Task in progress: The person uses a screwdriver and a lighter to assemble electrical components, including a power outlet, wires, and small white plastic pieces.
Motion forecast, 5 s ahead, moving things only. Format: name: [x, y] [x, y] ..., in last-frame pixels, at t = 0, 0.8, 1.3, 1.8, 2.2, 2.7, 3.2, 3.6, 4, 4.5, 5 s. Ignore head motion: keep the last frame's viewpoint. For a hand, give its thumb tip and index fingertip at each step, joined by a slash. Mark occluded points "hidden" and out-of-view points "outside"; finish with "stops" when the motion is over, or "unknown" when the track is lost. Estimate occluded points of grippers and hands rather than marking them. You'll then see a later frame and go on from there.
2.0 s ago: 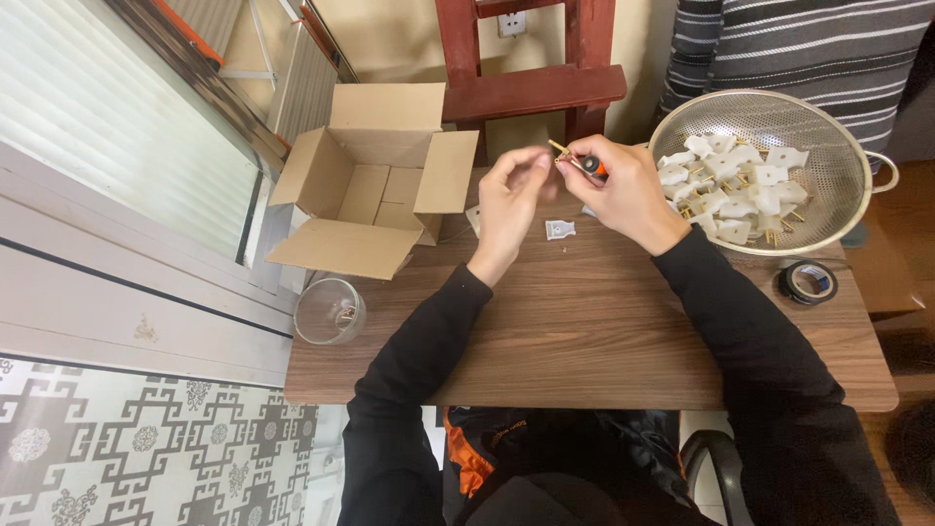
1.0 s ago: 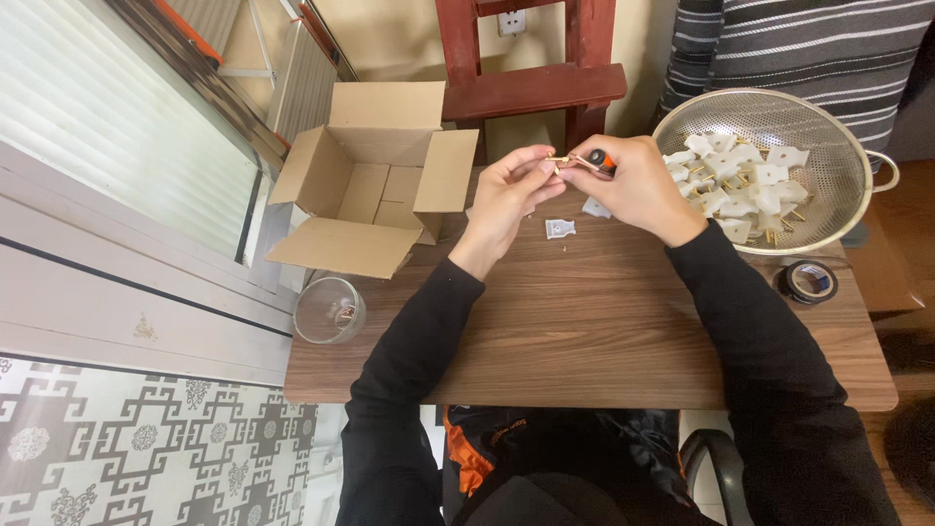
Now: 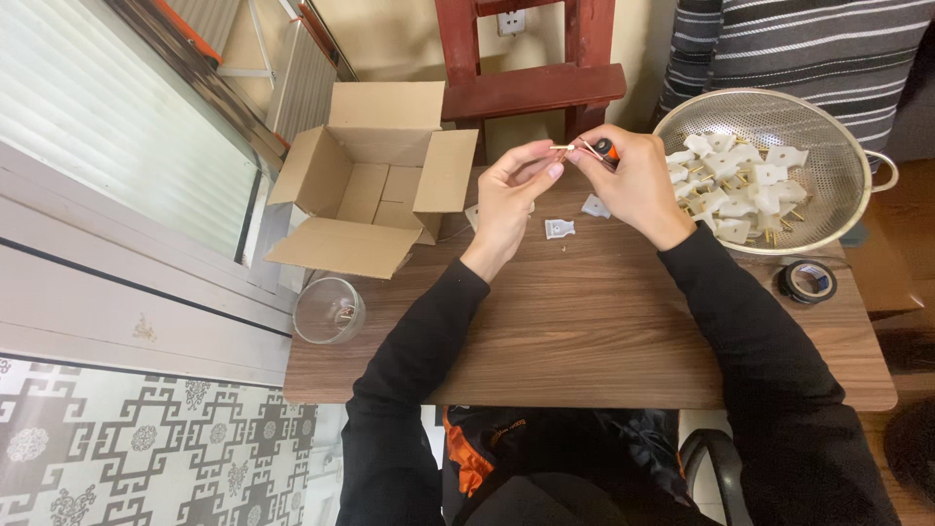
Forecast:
orange screwdriver with black cap: [608, 150] [603, 153] [600, 155] [603, 157] [599, 160] [600, 162] stops
dark cable with stripped wire ends: [590, 150] [586, 150] [584, 153] [587, 156] [583, 162] [583, 162] [583, 160] [581, 158] [579, 167] stops

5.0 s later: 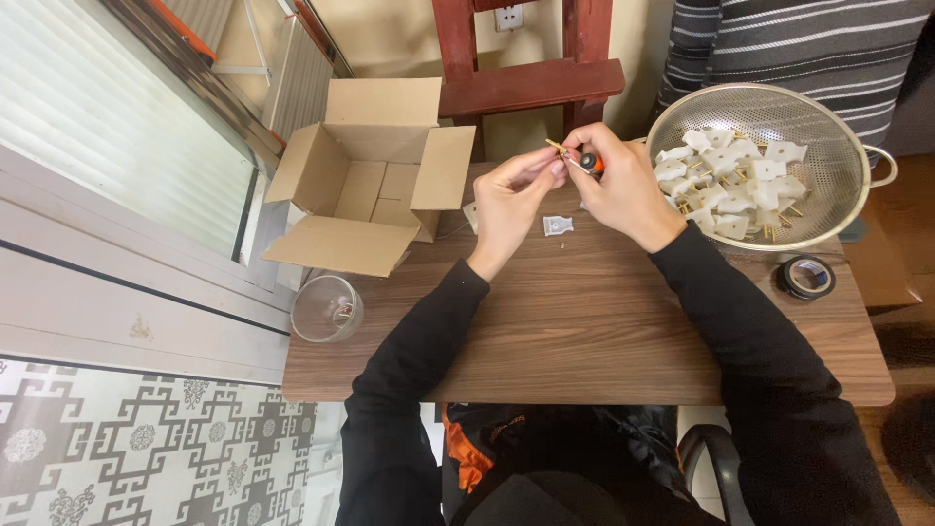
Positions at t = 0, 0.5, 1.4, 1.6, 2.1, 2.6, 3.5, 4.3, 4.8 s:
orange screwdriver with black cap: [593, 164] [592, 163] [613, 149] [611, 153] [602, 182] [609, 144] [634, 142] [629, 148] [615, 156]
dark cable with stripped wire ends: [577, 164] [576, 165] [596, 147] [595, 150] [576, 162] [584, 173] [621, 213] [620, 214] [614, 208]
brass plug pin: [555, 145] [552, 147] [570, 130] [572, 130] [555, 159] [539, 149] [527, 139] stops
left hand: [559, 165]/[555, 145] [555, 165]/[554, 149] [550, 273]/[563, 270] [553, 226]/[558, 226] [572, 174]/[572, 150] [557, 157]/[559, 148] [542, 157]/[541, 143] [547, 162]/[543, 156] [543, 160]/[538, 160]
right hand: [570, 153]/[568, 149] [567, 156]/[565, 149] [576, 141]/[571, 148] [575, 143]/[573, 157] [581, 155]/[593, 196] [593, 127]/[570, 128] [660, 138]/[682, 124] [647, 135]/[668, 132] [621, 147]/[633, 145]

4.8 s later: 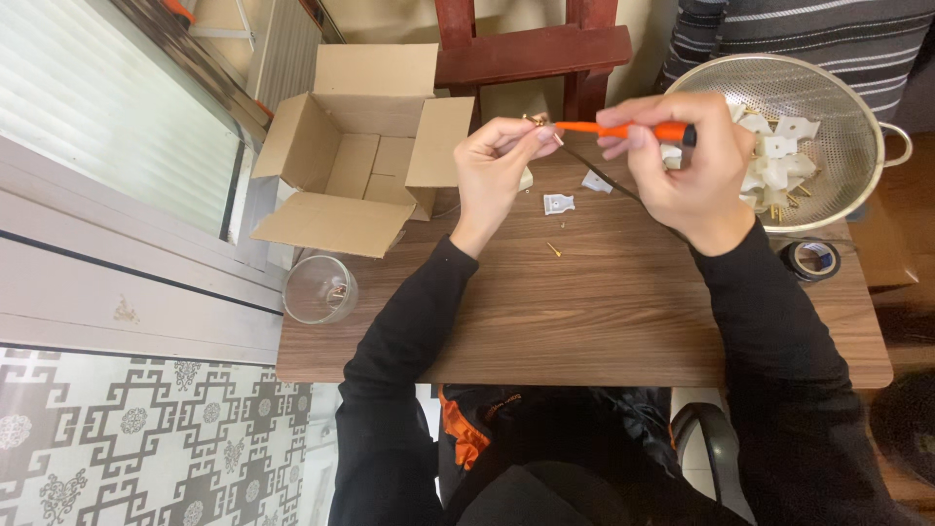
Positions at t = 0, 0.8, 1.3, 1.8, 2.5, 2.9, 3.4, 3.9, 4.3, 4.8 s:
orange screwdriver with black cap: [628, 131] [639, 112] [645, 121] [649, 121] [650, 118] [647, 118] [647, 116] [648, 114] [642, 112] [650, 113]
dark cable with stripped wire ends: [621, 187] [631, 198] [639, 208] [637, 210] [635, 203] stops
brass plug pin: [530, 120] [535, 121] [547, 131] [552, 127] [557, 130] [551, 126] [555, 128] stops
left hand: [547, 134]/[541, 134] [546, 135]/[550, 133] [552, 144]/[556, 143] [558, 142]/[565, 137] [561, 142]/[569, 139] [559, 139]/[568, 141] [559, 140]/[567, 140] [562, 139]/[571, 141] [562, 141]/[570, 147] [565, 144]/[574, 149]
right hand: [635, 122]/[647, 119] [656, 103]/[673, 98] [667, 112]/[686, 108] [675, 111]/[686, 97] [665, 115]/[689, 83] [656, 114]/[684, 79] [654, 113]/[678, 91] [659, 104]/[686, 78] [661, 102]/[673, 93] [671, 104]/[691, 76]

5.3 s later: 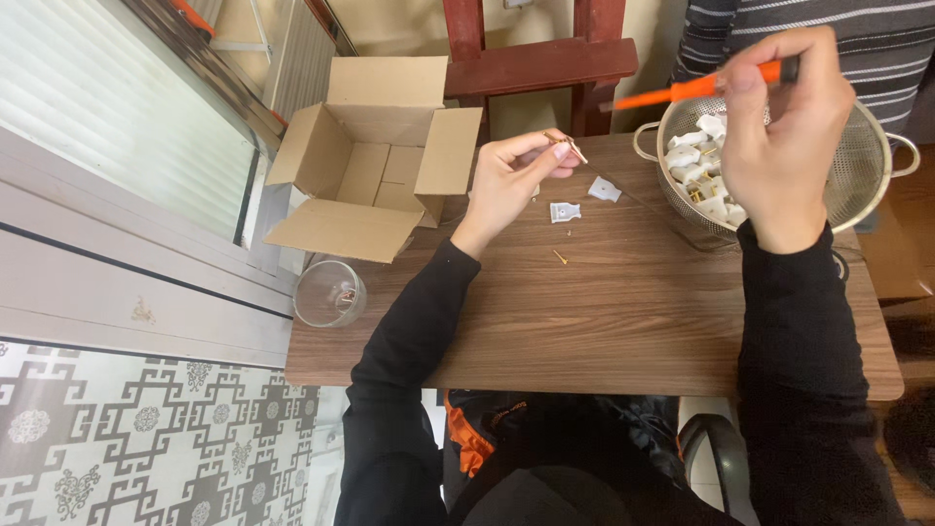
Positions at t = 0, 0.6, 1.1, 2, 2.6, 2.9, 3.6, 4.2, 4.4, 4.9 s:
orange screwdriver with black cap: [701, 86] [610, 156] [613, 155] [713, 120] [662, 119] [666, 115] [680, 122] [664, 134] [659, 136] [658, 138]
dark cable with stripped wire ends: [640, 203] [578, 149] [577, 146] [644, 205] [648, 210] stops
left hand: [567, 147]/[577, 157] [564, 146]/[569, 135] [567, 147]/[577, 138] [567, 146]/[577, 153] [574, 154]/[585, 157] [573, 156]/[584, 155] [573, 155]/[583, 152] [576, 160]/[584, 154] [576, 160]/[584, 155] [574, 156]/[582, 167]
right hand: [740, 53]/[747, 65] [575, 166]/[580, 160] [577, 156]/[577, 166] [752, 89]/[748, 87] [694, 86]/[702, 95] [716, 83]/[712, 88] [740, 84]/[727, 87] [723, 120]/[710, 115] [711, 123]/[702, 122] [711, 133]/[702, 129]

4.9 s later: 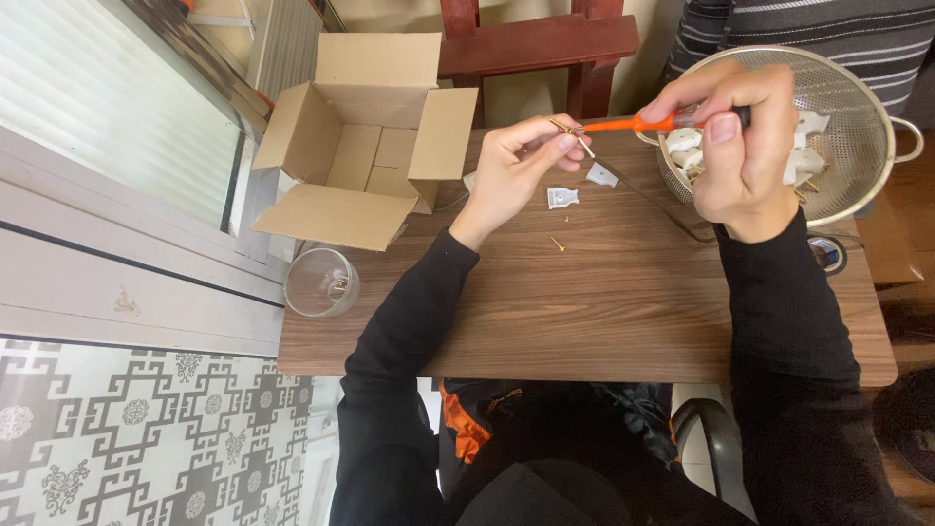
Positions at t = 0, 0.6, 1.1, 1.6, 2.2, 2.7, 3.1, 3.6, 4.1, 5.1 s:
orange screwdriver with black cap: [665, 121] [655, 123] [658, 115] [657, 109] [667, 102] [667, 98] [659, 105] [664, 103] [652, 106] [657, 107]
left hand: [574, 140]/[582, 152] [573, 139]/[581, 149] [576, 143]/[583, 152] [575, 142]/[581, 145] [573, 140]/[581, 149] [578, 144]/[586, 149] [571, 137]/[582, 144] stops
right hand: [723, 116]/[712, 111] [702, 117]/[676, 100] [697, 93]/[696, 90] [693, 83]/[697, 94] [698, 77]/[716, 62] [688, 77]/[713, 71] [699, 81]/[704, 70] [682, 82]/[708, 68] [679, 89]/[680, 74] [687, 98]/[697, 63]

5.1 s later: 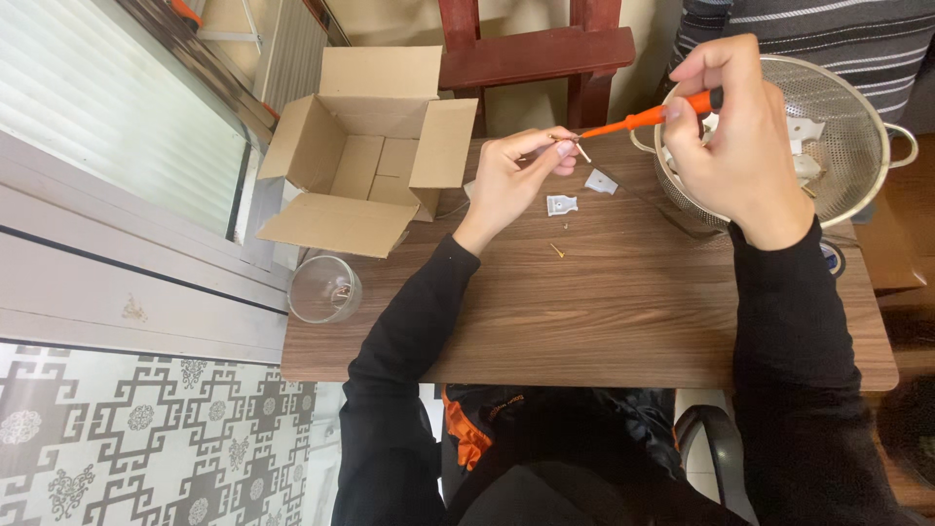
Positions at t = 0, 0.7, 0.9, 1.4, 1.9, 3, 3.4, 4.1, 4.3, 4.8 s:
orange screwdriver with black cap: [652, 115] [658, 100] [695, 66] [604, 146] [611, 151] [609, 138] [616, 162] stops
dark cable with stripped wire ends: [643, 200] [644, 199] [578, 147] [570, 147] [573, 139] [625, 242] stops
brass plug pin: [560, 139] [557, 137] [555, 134] [545, 127] [515, 113] [535, 121] [551, 141] [555, 143] [556, 144] [552, 133]
left hand: [569, 144]/[578, 145] [566, 141]/[574, 139] [560, 137]/[571, 132] [559, 136]/[570, 130] [533, 121]/[544, 114] [547, 131]/[556, 121] [563, 153]/[571, 143] [565, 154]/[577, 157] [565, 154]/[576, 154] [563, 145]/[573, 150]
right hand: [681, 106]/[689, 72] [692, 83]/[705, 59] [718, 45]/[735, 47] [577, 153]/[581, 149] [578, 152]/[580, 158] [566, 140]/[572, 138] [568, 143]/[569, 146] [575, 139]/[570, 141] [575, 140]/[575, 144] [567, 147]/[573, 137]

